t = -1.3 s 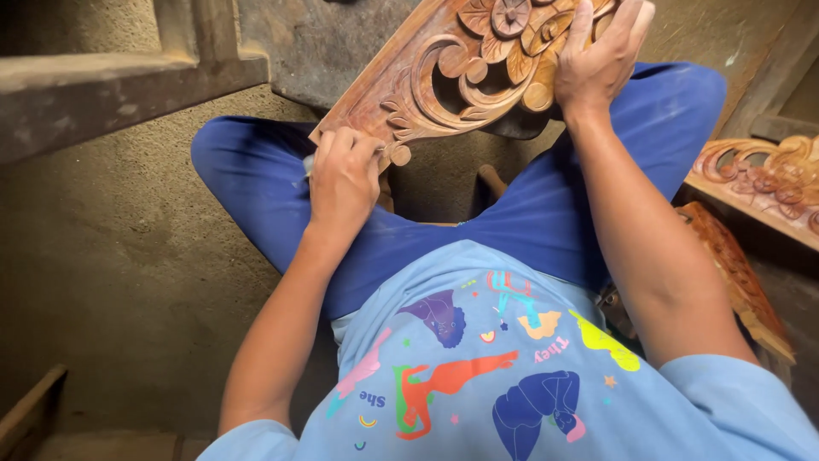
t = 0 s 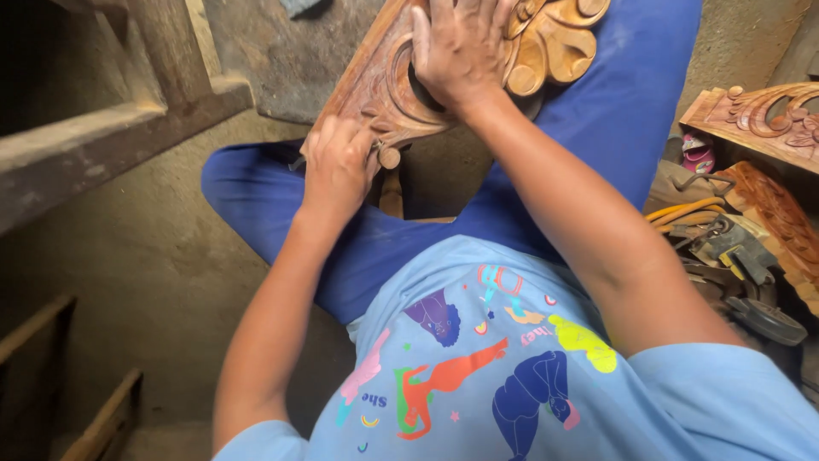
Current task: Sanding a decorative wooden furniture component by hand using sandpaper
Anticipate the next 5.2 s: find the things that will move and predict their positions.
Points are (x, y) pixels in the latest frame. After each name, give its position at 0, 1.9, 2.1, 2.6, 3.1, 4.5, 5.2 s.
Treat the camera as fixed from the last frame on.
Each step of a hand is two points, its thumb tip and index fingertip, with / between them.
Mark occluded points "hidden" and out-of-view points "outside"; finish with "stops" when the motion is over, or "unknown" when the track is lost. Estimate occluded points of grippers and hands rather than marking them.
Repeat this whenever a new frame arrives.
large carved wooden floral panel: (480, 19) hidden (476, 22) (476, 15) (495, 2) outside outside
folded gray sandpaper with yellow backing: (302, 160) (362, 158) (338, 143) (353, 106) (358, 165) outside outside
left hand: (378, 154)/(378, 127) (366, 159)/(357, 163) (354, 134)/(348, 136) (372, 95)/(359, 103) (352, 116)/(344, 103) (325, 28)/(315, 32) (317, 31)/(311, 39)

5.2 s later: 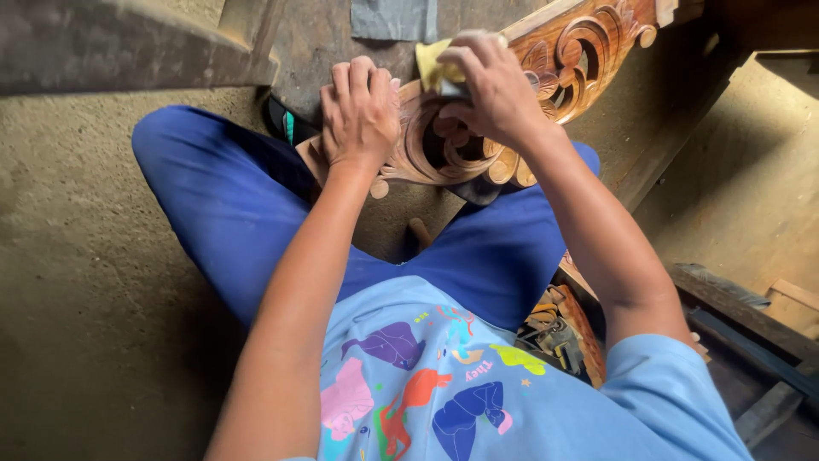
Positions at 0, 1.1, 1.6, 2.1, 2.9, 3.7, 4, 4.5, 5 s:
large carved wooden floral panel: (502, 92) (501, 127) (501, 127) (490, 126) (490, 127) (483, 127) (485, 124) (492, 127) (511, 125)
folded gray sandpaper with yellow backing: (442, 67) (470, 221) (485, 233) (466, 135) (432, 143) (447, 130) (446, 124) (479, 121) (487, 174)
left hand: (393, 83)/(382, 85) (457, 251)/(472, 218) (482, 225)/(453, 239) (369, 131)/(376, 148) (376, 130)/(368, 132) (374, 126)/(367, 133) (376, 128)/(367, 134) (387, 134)/(376, 130) (404, 137)/(387, 136)
right hand: (446, 106)/(448, 76) (471, 194)/(471, 185) (473, 230)/(483, 218) (447, 153)/(457, 128) (432, 144)/(430, 140) (446, 138)/(444, 126) (448, 133)/(448, 122) (463, 132)/(482, 133) (476, 181)/(490, 180)

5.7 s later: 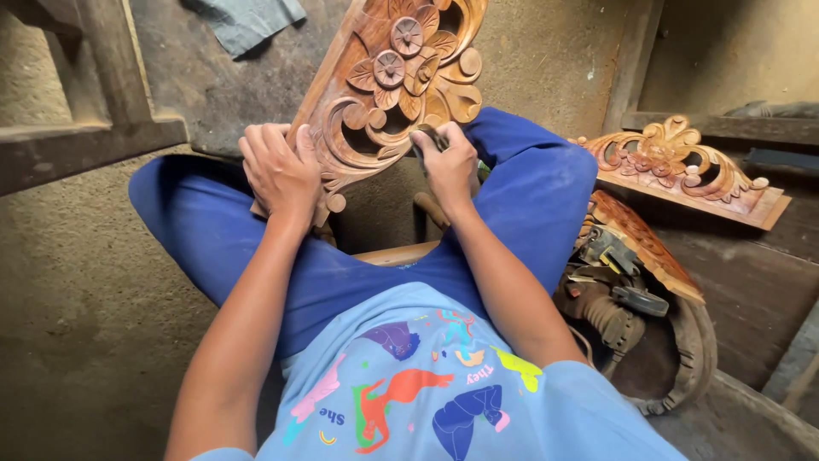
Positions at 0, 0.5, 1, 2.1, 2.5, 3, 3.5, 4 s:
large carved wooden floral panel: (397, 67) (392, 71) (379, 81) (392, 79) (390, 76) (390, 79) (393, 77) (392, 85)
folded gray sandpaper with yellow backing: (429, 140) (451, 157) (474, 111) (451, 102) (453, 100) (445, 99) (442, 85) (460, 105)
left hand: (308, 125)/(290, 137) (319, 94)/(301, 97) (330, 120)/(311, 124) (334, 15)/(308, 19) (333, 14)/(321, 24) (334, 16)/(325, 30) (337, 18)/(328, 29) (337, 20)/(331, 39)
right hand: (407, 143)/(423, 148) (454, 131)/(469, 117) (471, 85)/(475, 84) (437, 107)/(445, 104) (438, 105)/(450, 105) (429, 98)/(436, 96) (432, 90)/(440, 93) (444, 100)/(447, 97)

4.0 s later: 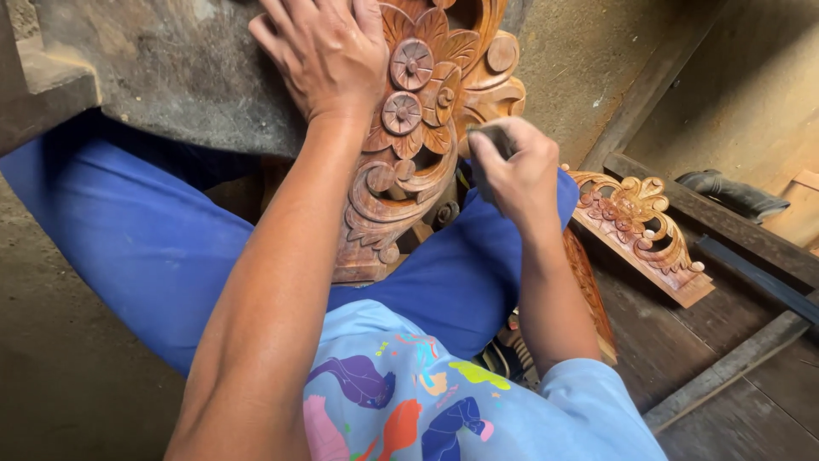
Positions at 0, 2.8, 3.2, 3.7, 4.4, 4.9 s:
folded gray sandpaper with yellow backing: (489, 147) (436, 217) (490, 155) (492, 177) (511, 140) (505, 155)
right hand: (471, 135)/(475, 132) (440, 184)/(449, 187) (472, 151)/(484, 154) (488, 154)/(496, 157) (485, 133)/(498, 132) (494, 146)/(502, 138)

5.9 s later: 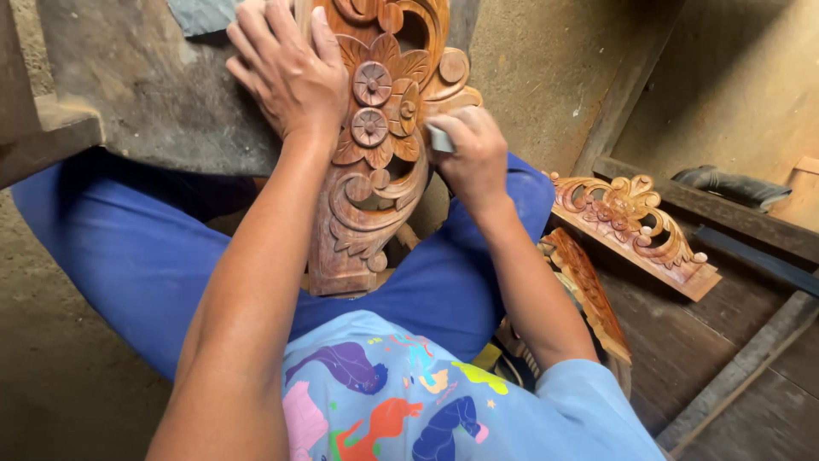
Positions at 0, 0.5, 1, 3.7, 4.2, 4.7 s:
folded gray sandpaper with yellow backing: (439, 137) (470, 142) (464, 128) (444, 132) (439, 135) (460, 124)
left hand: (314, 10)/(277, 6) (311, 17)/(265, 1) (316, 18)/(272, 5) (323, 26)/(279, 10) (311, 26)/(295, 24) unknown
right hand: (432, 133)/(429, 117) (453, 135)/(458, 131) (454, 137)/(458, 130) (430, 130)/(428, 126) (431, 145)/(434, 143) (454, 114)/(446, 108)

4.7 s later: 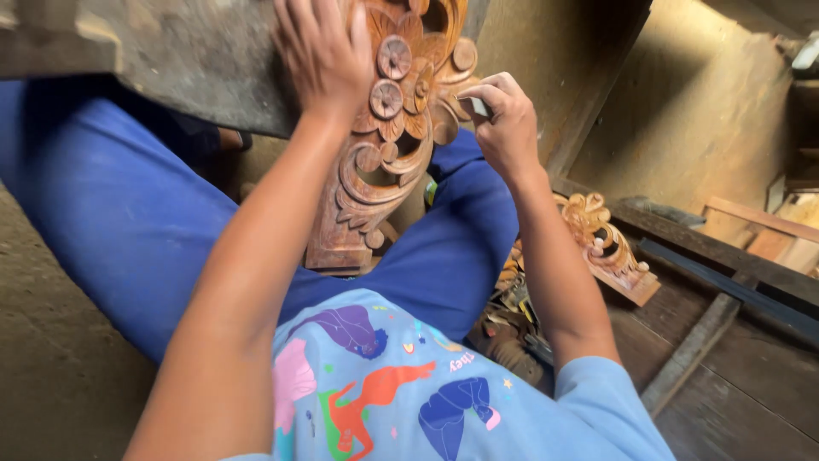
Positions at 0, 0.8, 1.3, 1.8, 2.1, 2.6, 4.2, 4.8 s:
large carved wooden floral panel: (407, 72) (414, 55) (411, 68) (390, 67) (382, 69) stops
folded gray sandpaper with yellow backing: (476, 108) (465, 151) (442, 126) (410, 143) (407, 125) (400, 145) (423, 122) (437, 173)
right hand: (472, 98)/(466, 90) (461, 142)/(466, 135) (432, 128)/(438, 123) (405, 144)/(396, 132) (399, 142)/(387, 135) (399, 132)/(389, 126) (412, 138)/(407, 133) (423, 159)/(431, 158)

